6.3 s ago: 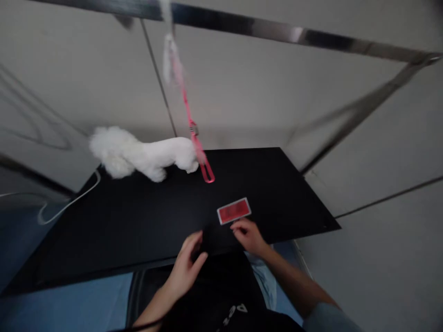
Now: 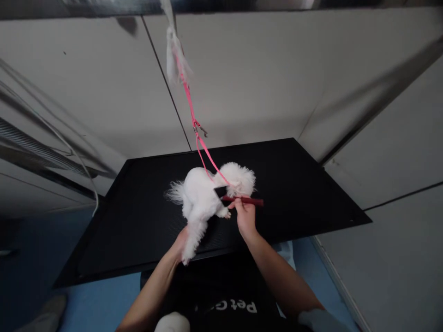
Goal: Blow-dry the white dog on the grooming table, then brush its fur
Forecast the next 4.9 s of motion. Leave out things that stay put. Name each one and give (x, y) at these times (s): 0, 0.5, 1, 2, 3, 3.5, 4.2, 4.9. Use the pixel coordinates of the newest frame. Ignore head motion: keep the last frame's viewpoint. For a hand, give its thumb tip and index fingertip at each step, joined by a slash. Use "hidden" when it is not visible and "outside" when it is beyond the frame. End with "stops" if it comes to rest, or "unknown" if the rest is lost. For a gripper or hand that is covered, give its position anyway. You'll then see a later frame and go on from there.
red slicker brush: (232, 198) (213, 211) (207, 226) (214, 212) (215, 211) (203, 239) (225, 212) (211, 238)
left hand: (198, 221)/(198, 228) (206, 224)/(208, 220) (214, 235)/(212, 226) (195, 237)/(199, 231) (184, 244)/(175, 258) (191, 240)/(186, 256) (192, 236)/(195, 251) (218, 253)/(216, 253)
right hand: (226, 202)/(224, 207) (220, 201)/(222, 208) (219, 204)/(223, 215) (221, 205)/(222, 210) (222, 203)/(221, 208) (217, 215)/(217, 218) (226, 212)/(226, 219) (217, 219)/(218, 219)

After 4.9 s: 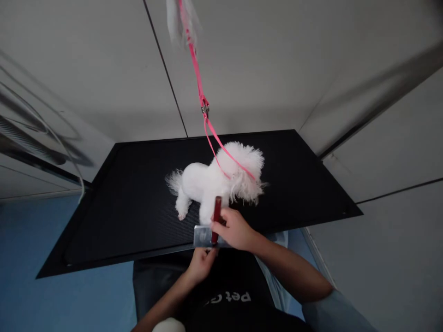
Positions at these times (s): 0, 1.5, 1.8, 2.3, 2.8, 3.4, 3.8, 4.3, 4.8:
red slicker brush: (215, 231) (224, 214) (228, 207) (218, 213) (211, 222) (226, 201) (201, 226) (208, 215) (214, 212)
left hand: (218, 243)/(215, 243) (219, 245)/(214, 246) (210, 243)/(205, 256) (192, 240)/(201, 253) (182, 240)/(180, 263) (180, 245)/(175, 266) (172, 246)/(167, 268) (180, 236)/(180, 250) (173, 231)/(168, 252)

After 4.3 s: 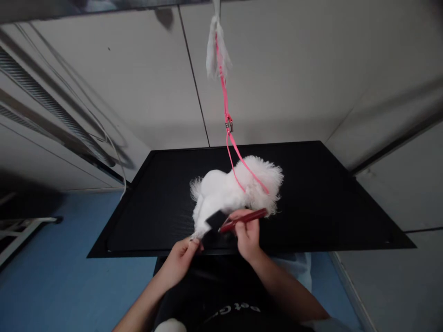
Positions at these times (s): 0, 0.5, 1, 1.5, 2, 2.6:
small white dog: (228, 192) (234, 190) (228, 190) (222, 187) (219, 183) (218, 178)
red slicker brush: (226, 224) (233, 221) (233, 213) (223, 221) (213, 228) (204, 224)
left hand: (200, 241)/(199, 254) (194, 235)/(189, 254) (184, 240)/(176, 260) (178, 245)/(169, 263) (177, 245)/(168, 269) (168, 240)/(161, 252)
right hand: (234, 217)/(232, 215) (239, 216)/(237, 216) (244, 216)/(241, 215) (240, 216)/(238, 215) (232, 210)/(233, 207) (227, 204)/(227, 201)

